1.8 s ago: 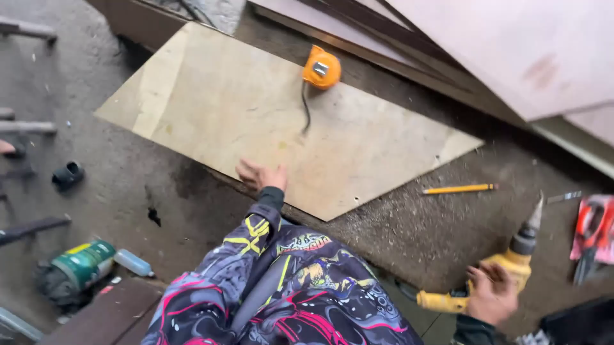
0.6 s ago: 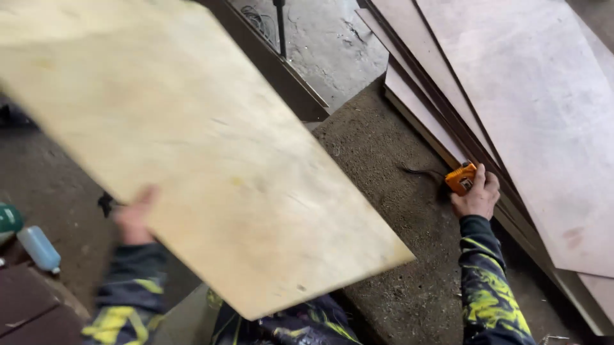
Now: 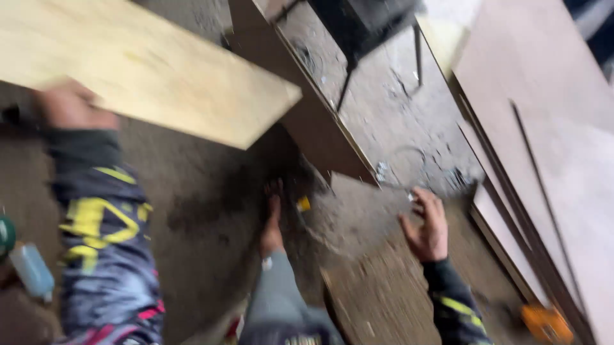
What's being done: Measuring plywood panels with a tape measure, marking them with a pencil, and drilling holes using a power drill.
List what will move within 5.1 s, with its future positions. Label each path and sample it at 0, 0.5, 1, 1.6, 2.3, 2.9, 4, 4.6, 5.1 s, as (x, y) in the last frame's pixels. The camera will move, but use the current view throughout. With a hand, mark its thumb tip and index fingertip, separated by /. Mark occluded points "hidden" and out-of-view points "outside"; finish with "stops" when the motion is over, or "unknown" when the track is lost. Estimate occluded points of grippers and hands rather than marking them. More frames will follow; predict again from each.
pale yellow plywood panel: (134, 67) (248, 65) (272, 72) (309, 99) (309, 99) (309, 99) (309, 99) hidden hidden
pinkish plywood panel with brown stain: (580, 206) (580, 206) (580, 206) (580, 206) (580, 206) (583, 238) (523, 328) outside (419, 302)
left hand: (121, 111)/(114, 102) (265, 88)/(256, 81) (287, 83)/(276, 76) (293, 197)/(295, 195) (559, 302)/(575, 298) (587, 279)/outside outside (508, 241)/(461, 217) (435, 231)/(422, 211)
right hand: (400, 211)/(415, 188) (284, 126)/(280, 115) (311, 117)/(310, 104) (401, 180)/(412, 163) outside outside outside outside outside

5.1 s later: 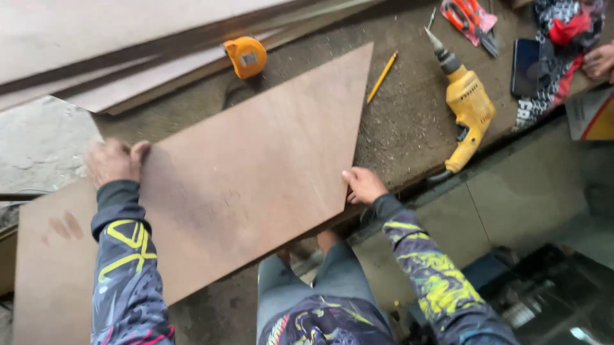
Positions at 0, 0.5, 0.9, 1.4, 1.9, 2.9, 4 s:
pinkish plywood panel with brown stain: (197, 196) (315, 145) stops
orange tape measure: (247, 57) (247, 57) (255, 65) (377, 127) (360, 181) (367, 179) (367, 180)
yellow pencil: (382, 77) (382, 77) (391, 46) (366, 61) (349, 34) outside (365, 48)
left hand: (150, 142)/(126, 153) (265, 84)/(217, 60) (276, 53)/(243, 39) (379, 99)/(371, 109) (348, 129)/(355, 159) (347, 137)/(349, 162) (344, 143)/(352, 162)
right hand: (346, 172)/(348, 180) (379, 91)/(381, 96) (388, 57)/(384, 61) (384, 80)/(372, 74) (358, 51)/(358, 44) (363, 15)/(359, 39) (355, 83)/(357, 78)

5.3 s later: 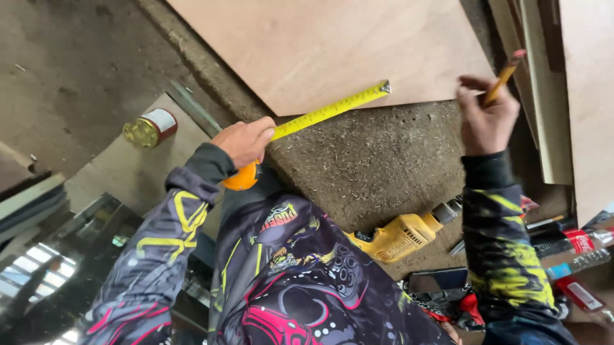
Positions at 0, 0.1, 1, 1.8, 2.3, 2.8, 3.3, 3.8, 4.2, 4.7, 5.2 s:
orange tape measure: (241, 175) (237, 168) (246, 157) (246, 161) (245, 161) (244, 161) (243, 161) (243, 159) (208, 106) outside (283, 17)
yellow pencil: (501, 81) (435, 91) (347, 107) (432, 93) (383, 101) (382, 102) (380, 101) (392, 97) (391, 142) (338, 133) (349, 111)
left hand: (269, 131)/(268, 134) (267, 128)/(260, 134) (276, 114)/(258, 124) (275, 116)/(263, 127) (275, 116)/(264, 131) (275, 115)/(262, 132) (274, 115)/(263, 131) (275, 118)/(264, 132) (286, 94)/(250, 96) (308, 67)/(293, 42) (326, 62)/(309, 25)
right hand: (461, 88)/(463, 77) (409, 97)/(410, 83) (334, 113)/(341, 105) (397, 82)/(386, 92) (337, 107)/(345, 107) (337, 108)/(345, 108) (336, 106)/(344, 106) (350, 96)/(358, 97) (375, 141)/(374, 133) (316, 119)/(316, 128) (336, 108)/(322, 112)

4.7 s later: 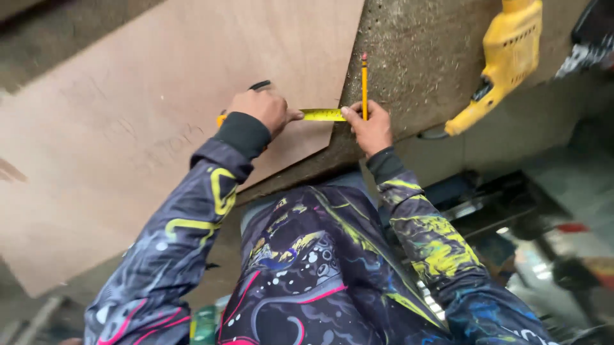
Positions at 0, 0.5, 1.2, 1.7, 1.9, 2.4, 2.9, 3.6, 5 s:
orange tape measure: (225, 120) (258, 120) (260, 126) (260, 126) (262, 125) (248, 129) outside (272, 2) (272, 2)
yellow pencil: (365, 88) (349, 78) (378, 99) (376, 98) (376, 100) (407, 90) outside outside outside
left hand: (301, 111)/(278, 115) (299, 88)/(266, 93) (298, 87)/(267, 97) (297, 88)/(266, 97) (297, 88)/(267, 95) (305, 92)/(290, 107) outside outside outside
right hand: (344, 108)/(351, 108) (342, 92)/(341, 104) (335, 91)/(341, 92) (333, 91)/(339, 93) (333, 91)/(339, 93) (375, 70)/(377, 67) outside outside outside

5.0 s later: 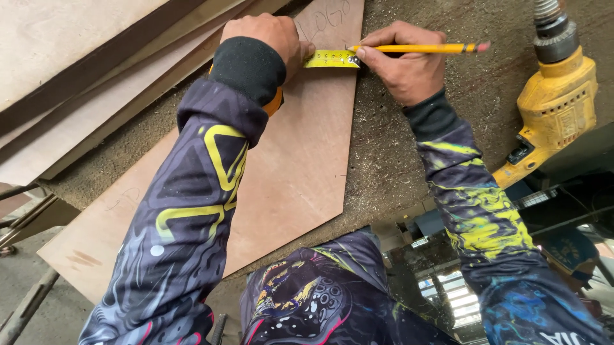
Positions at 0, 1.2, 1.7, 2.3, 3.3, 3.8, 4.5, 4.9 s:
orange tape measure: (272, 100) (175, 181) stops
yellow pencil: (418, 49) (396, 62) stops
yellow power drill: (557, 103) (555, 104) outside (551, 150) (529, 153) (490, 144) (476, 165) (459, 158)
left hand: (316, 44)/(281, 48) (370, 86)/(357, 54) (366, 66)/(331, 24) (357, 71)/(309, 17) (329, 76)/(303, 19) (315, 61)/(303, 19) (315, 42)/(303, 14) (304, 47)/(303, 12)
right hand: (362, 38)/(368, 40) (558, 147)/(565, 117) outside outside (567, 221)/(566, 99) (473, 196)/(486, 86) (472, 250)/(476, 121) (436, 268)/(445, 106)

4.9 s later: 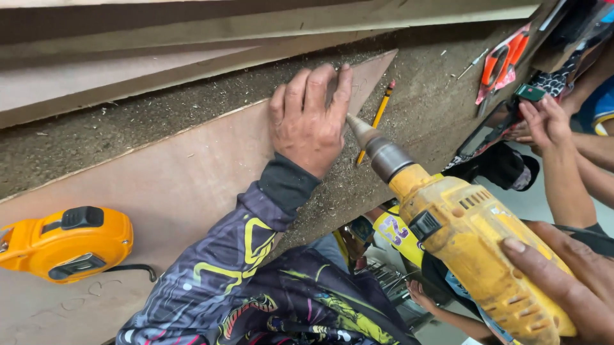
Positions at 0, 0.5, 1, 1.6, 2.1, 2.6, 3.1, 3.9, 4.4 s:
yellow power drill: (475, 249) (468, 234) (422, 290) (385, 334) (380, 336) (382, 342) (380, 336) (364, 335) (360, 333)
left hand: (323, 96)/(341, 66) (331, 93)/(338, 64) (301, 109)/(333, 79) (292, 231)/(262, 191) (292, 222)/(264, 186) (284, 217)/(266, 193) (285, 220)/(265, 191) (260, 225)/(265, 194) (260, 228)/(265, 196)
right hand: (486, 344)/(513, 233) (507, 287)/(496, 237) unknown

